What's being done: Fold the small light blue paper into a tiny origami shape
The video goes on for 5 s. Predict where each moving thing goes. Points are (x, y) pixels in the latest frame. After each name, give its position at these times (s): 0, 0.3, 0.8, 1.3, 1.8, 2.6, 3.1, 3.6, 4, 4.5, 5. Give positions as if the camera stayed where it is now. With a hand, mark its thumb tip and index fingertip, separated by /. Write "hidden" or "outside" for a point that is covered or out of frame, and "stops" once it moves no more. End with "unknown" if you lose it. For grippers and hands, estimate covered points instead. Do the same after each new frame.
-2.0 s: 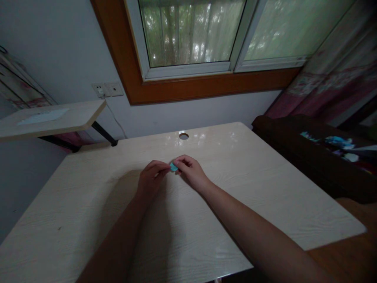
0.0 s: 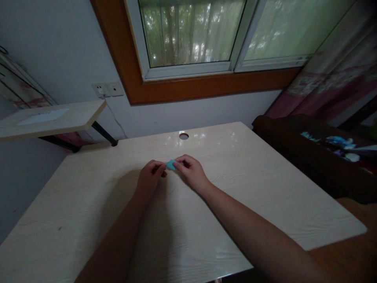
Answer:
small light blue folded paper: (170, 165) (170, 165) (171, 166) (170, 167) (170, 166) (170, 165) (170, 166) (165, 171) (166, 168) (165, 174) (171, 181)
left hand: (165, 166)/(166, 168) (169, 167)/(167, 166) (169, 168)/(168, 169) (169, 168)/(169, 169) (168, 167)/(169, 167) (164, 166)/(165, 167) (162, 167)/(164, 168) (158, 165)/(159, 167) (157, 164)/(161, 165) (165, 173)/(163, 178) (170, 179)/(169, 184)
right hand: (174, 164)/(174, 164) (174, 164)/(175, 165) (174, 164)/(176, 166) (172, 166)/(173, 168) (173, 165)/(173, 167) (177, 164)/(176, 166) (177, 165)/(175, 166) (173, 172)/(171, 174) (174, 171)/(172, 173) (171, 175)/(170, 177) (175, 177)/(173, 178)

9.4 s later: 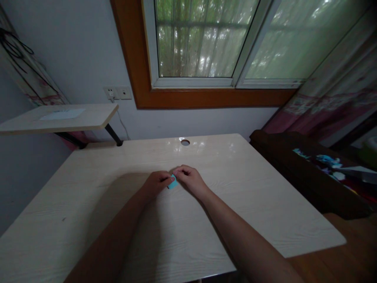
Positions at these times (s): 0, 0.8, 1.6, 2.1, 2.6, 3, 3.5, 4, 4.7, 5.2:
small light blue folded paper: (173, 182) (171, 181) (171, 179) (172, 178) (172, 176) (173, 178) (174, 179) (173, 176) (176, 173) (179, 170)
left hand: (174, 178)/(169, 186) (173, 177)/(172, 183) (172, 175)/(173, 182) (172, 175)/(173, 182) (172, 175)/(169, 182) (173, 176)/(169, 183) (174, 176)/(168, 185) (172, 175)/(167, 183) (172, 175)/(172, 182) (171, 173)/(171, 171)
right hand: (175, 173)/(173, 174) (176, 174)/(177, 175) (175, 173)/(174, 173) (176, 171)/(176, 173) (178, 168)/(176, 169) (176, 171)/(175, 173) (178, 171)/(178, 173) (179, 166)/(177, 167) (181, 165)/(181, 168) (184, 162)/(184, 165)

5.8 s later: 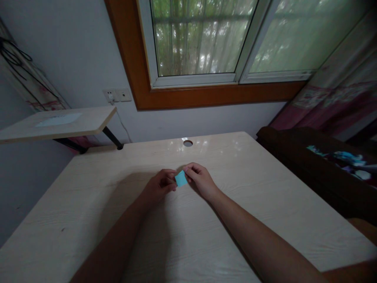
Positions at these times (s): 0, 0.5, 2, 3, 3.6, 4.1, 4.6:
small light blue folded paper: (181, 178) (180, 179) (175, 178) (174, 177) (174, 178) (175, 177) (175, 174)
left hand: (177, 186)/(176, 174) (177, 187)/(177, 175) (172, 180)/(173, 176) (172, 180)/(174, 176) (174, 182)/(173, 177) (172, 181)/(173, 177) (172, 178)/(172, 175)
right hand: (185, 169)/(184, 172) (185, 168)/(184, 172) (181, 172)/(180, 168) (179, 181)/(176, 176) (180, 181)/(177, 178) (180, 179)/(176, 178) (180, 177)/(178, 175)

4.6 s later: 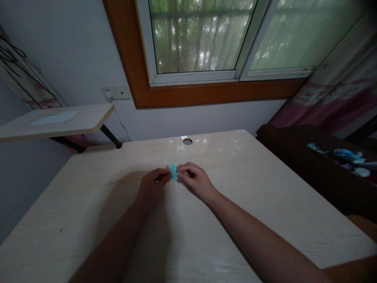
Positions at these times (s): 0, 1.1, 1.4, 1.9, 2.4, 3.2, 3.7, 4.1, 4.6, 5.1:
left hand: (171, 176)/(171, 174) (169, 175)/(169, 173) (169, 176)/(169, 172) (172, 179)/(169, 169) (170, 178)/(168, 169) (172, 180)/(172, 180) (173, 179)/(166, 176) (173, 180)/(166, 178) (176, 183)/(169, 180) (176, 182)/(168, 181)

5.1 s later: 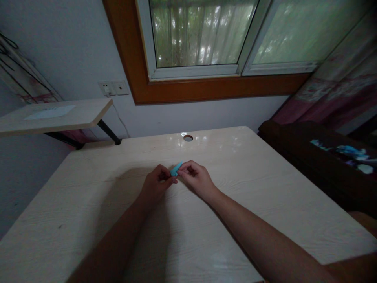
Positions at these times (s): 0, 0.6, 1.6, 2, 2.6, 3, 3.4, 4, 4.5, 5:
left hand: (176, 178)/(168, 177) (175, 176)/(167, 176) (174, 175)/(168, 172) (176, 177)/(170, 169) stops

